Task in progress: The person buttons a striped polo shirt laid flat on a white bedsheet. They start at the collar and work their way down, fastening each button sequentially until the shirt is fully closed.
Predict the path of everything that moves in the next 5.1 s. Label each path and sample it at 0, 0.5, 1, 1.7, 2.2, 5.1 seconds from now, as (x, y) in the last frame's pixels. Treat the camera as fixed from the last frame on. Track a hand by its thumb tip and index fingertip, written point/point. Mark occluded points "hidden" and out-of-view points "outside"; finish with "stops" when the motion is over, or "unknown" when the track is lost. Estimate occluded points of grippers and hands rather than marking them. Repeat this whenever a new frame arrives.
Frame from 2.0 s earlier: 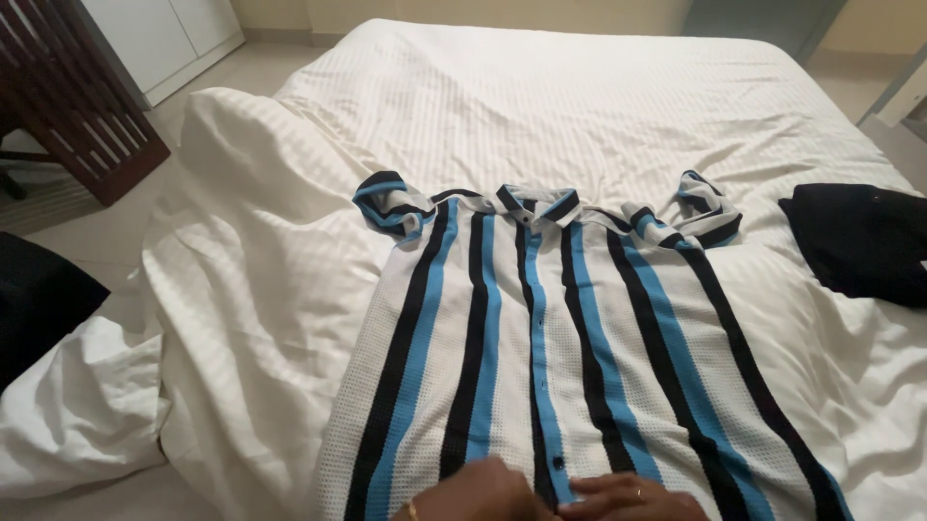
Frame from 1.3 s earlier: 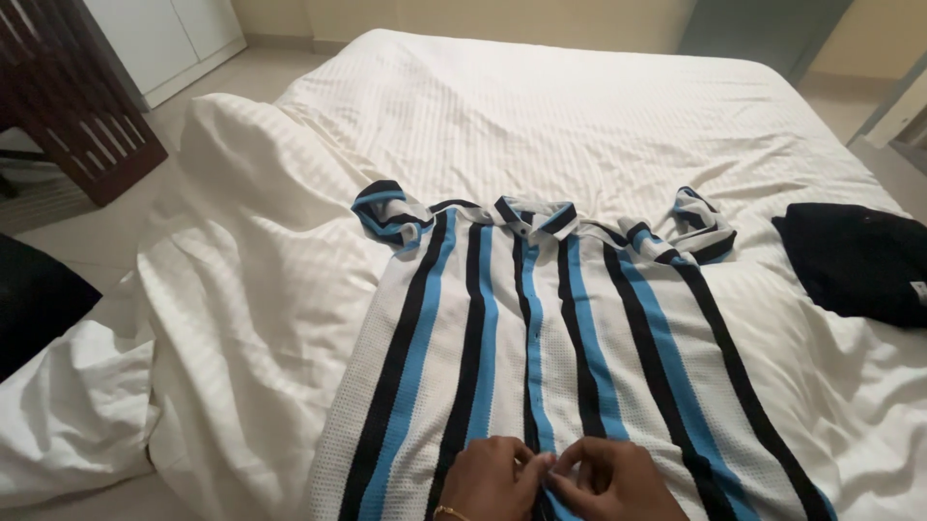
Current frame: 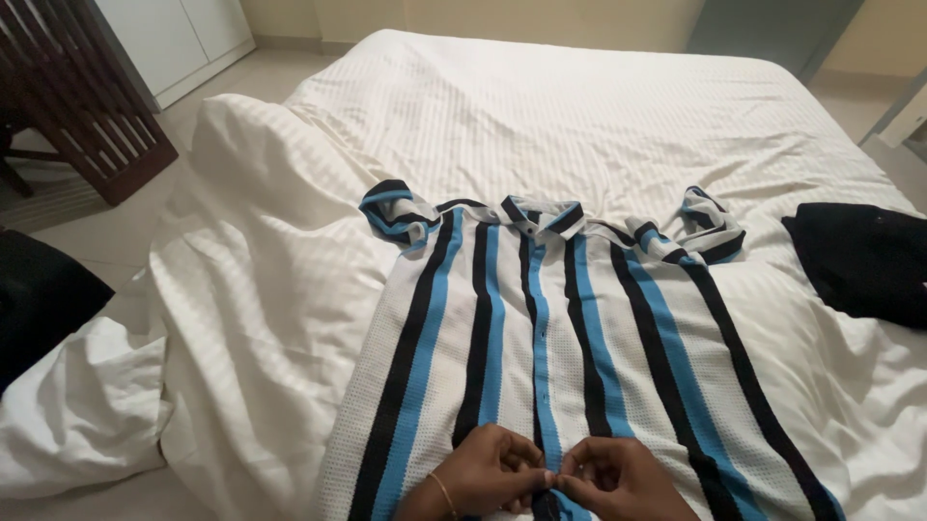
left hand: (547, 480)/(546, 481) (545, 469)/(539, 476) (546, 470)/(542, 479) (555, 463)/(546, 466) (550, 446)/(549, 462) outside/(575, 502)
right hand: (560, 482)/(566, 482) (555, 475)/(566, 482) (555, 468)/(571, 472) (561, 463)/(568, 475) (565, 467)/(570, 462) unknown

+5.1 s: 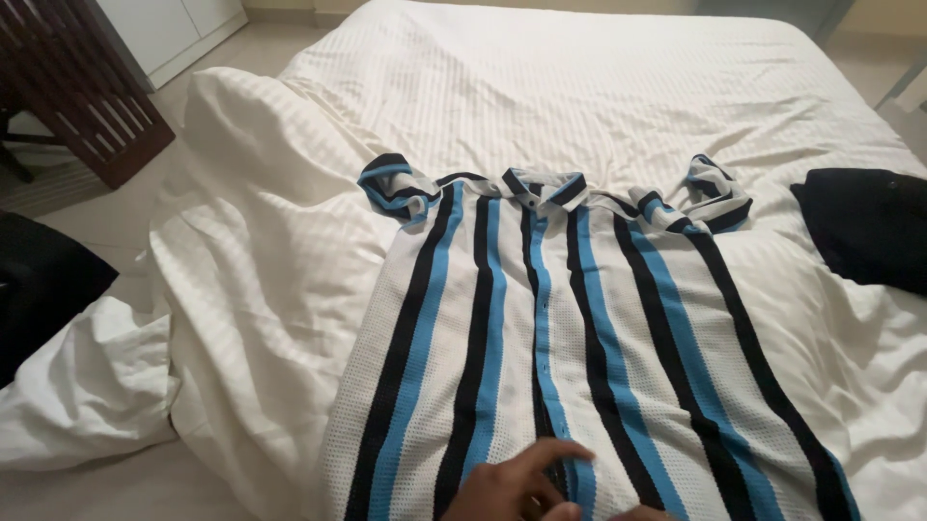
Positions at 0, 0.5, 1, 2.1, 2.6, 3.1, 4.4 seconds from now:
blue, black and white striped shirt: (550, 346) (550, 338) (549, 357) (530, 382) (565, 403) (566, 433) (546, 347)
left hand: (578, 499)/(582, 468) (345, 502)/(342, 498) (410, 519)/outside (371, 472)/(366, 427) outside/(308, 509) (419, 375)/(410, 309) (527, 232)/(522, 210)

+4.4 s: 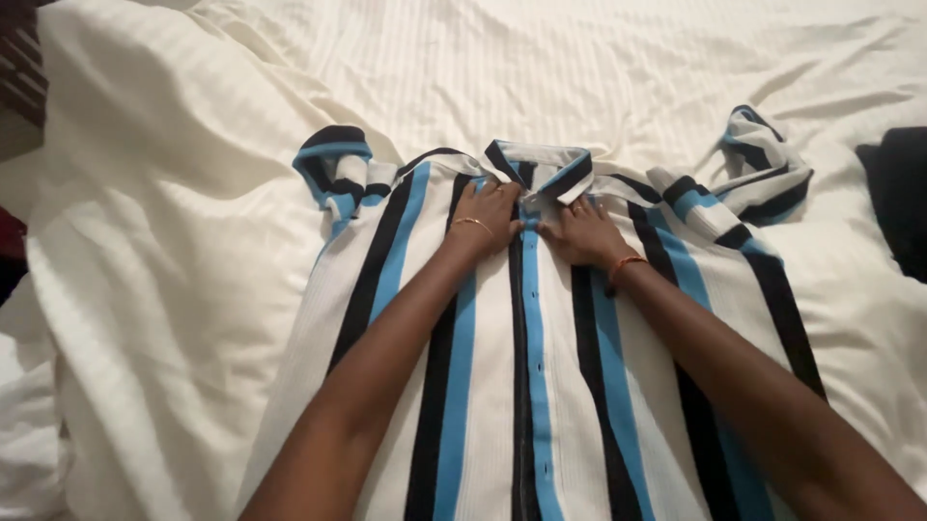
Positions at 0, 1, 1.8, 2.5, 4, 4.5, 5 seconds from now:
blue, black and white striped shirt: (542, 373) (524, 196) (522, 209) (523, 245) (525, 253) stops
left hand: (524, 224)/(519, 193) (496, 171)/(494, 160) (515, 175)/(510, 174) (512, 176)/(513, 179) (517, 175)/(512, 185) (506, 182)/(514, 176) (511, 193)/(514, 176)
right hand: (535, 225)/(560, 201) (546, 212)/(558, 211) (537, 177)/(526, 170) (523, 170)/(522, 163) (511, 169)/(525, 173) (514, 172)/(524, 166) (514, 181)/(528, 170)

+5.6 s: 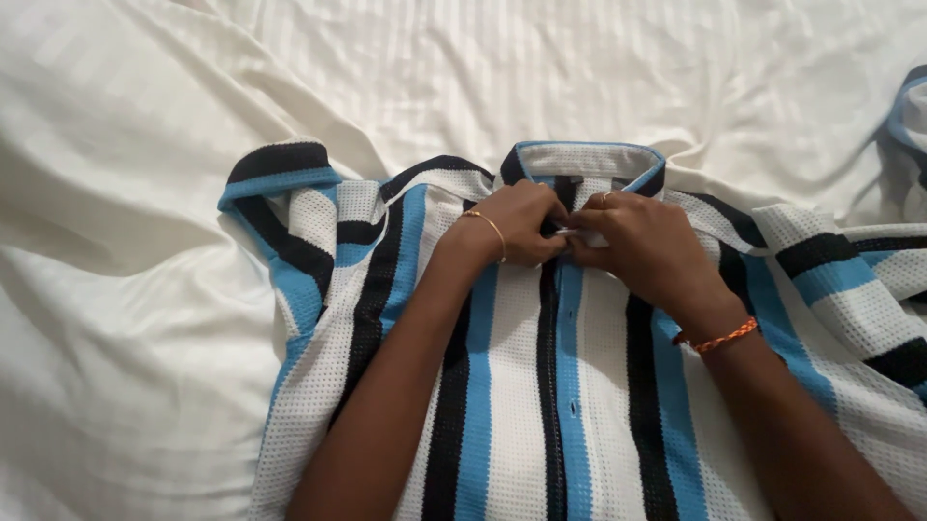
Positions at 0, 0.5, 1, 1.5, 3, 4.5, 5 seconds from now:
blue, black and white striped shirt: (575, 382) (574, 392) (572, 401) (573, 404) (579, 406) stops
left hand: (560, 245)/(565, 224) (567, 243)/(565, 232) (556, 247)/(554, 233) (557, 239)/(561, 234) (572, 227)/(568, 225) (569, 209)/(564, 233) (582, 227)/(570, 242)
right hand: (576, 251)/(572, 225) (591, 235)/(569, 224) (585, 238)/(567, 222) (572, 237)/(583, 228) (581, 235)/(594, 218) (571, 233)/(584, 232) (580, 243)/(588, 241)

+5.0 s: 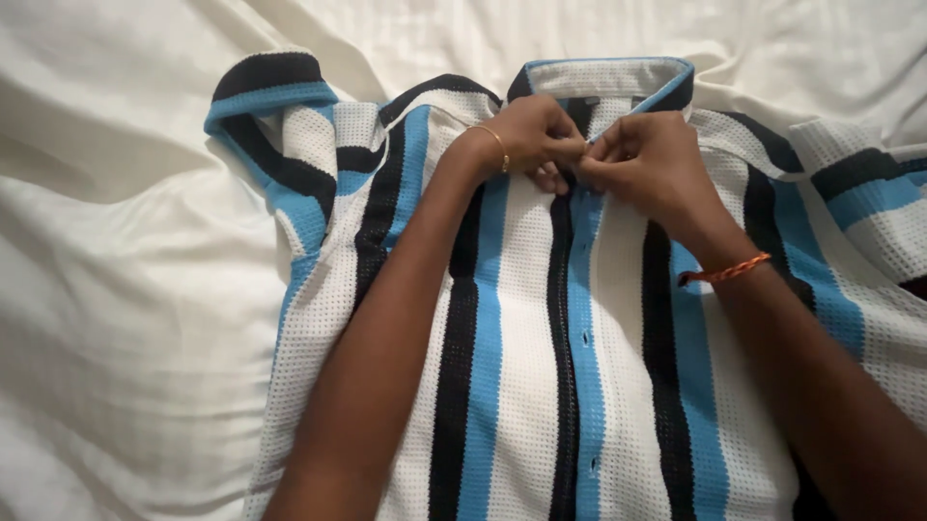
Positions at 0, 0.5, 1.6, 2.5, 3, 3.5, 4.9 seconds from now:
blue, black and white striped shirt: (585, 340) (585, 339) (582, 341) (581, 341) (587, 316) (606, 280) (603, 332)
left hand: (588, 147)/(576, 166) (581, 159)/(574, 164) (583, 143)/(576, 157) (586, 135)/(574, 148) (521, 83)/(484, 30) outside/(507, 12) (586, 126)/(586, 98)
right hand: (586, 165)/(594, 163) (590, 179)/(597, 178) (564, 162)/(598, 162) (575, 148)/(608, 151) (658, 114)/(727, 32) (696, 25)/(712, 20) (592, 123)/(594, 103)

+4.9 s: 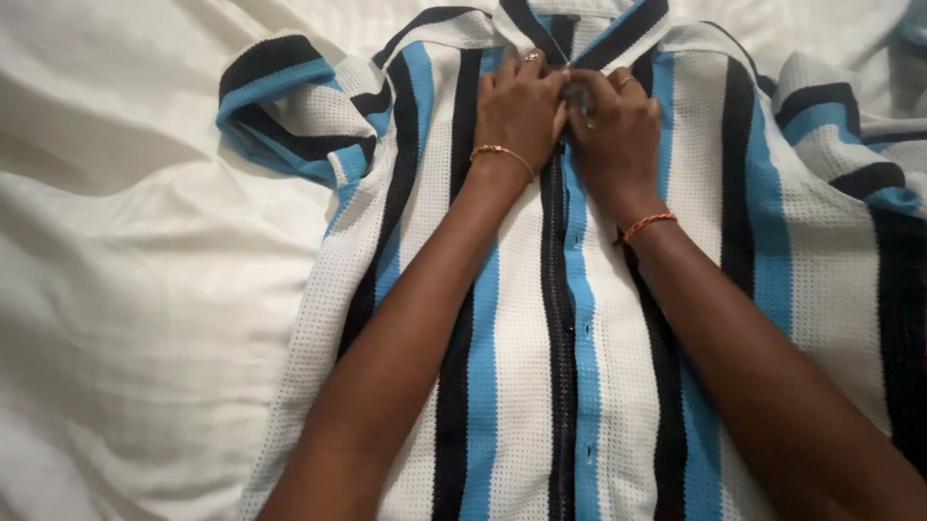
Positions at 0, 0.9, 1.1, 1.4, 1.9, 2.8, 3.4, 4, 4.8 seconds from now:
left hand: (563, 105)/(562, 75) (550, 103)/(566, 73) (549, 104)/(568, 76) (554, 108)/(567, 73) (562, 108)/(566, 75) (563, 93)/(577, 57) (555, 159)/(548, 138) (563, 134)/(553, 121) (567, 136)/(568, 133)
right hand: (568, 100)/(569, 78) (575, 100)/(582, 74) (571, 101)/(586, 79) (568, 101)/(587, 78) (564, 104)/(589, 77) (553, 149)/(581, 83) (564, 183)/(562, 141) (566, 150)/(583, 136) (576, 159)/(597, 152)

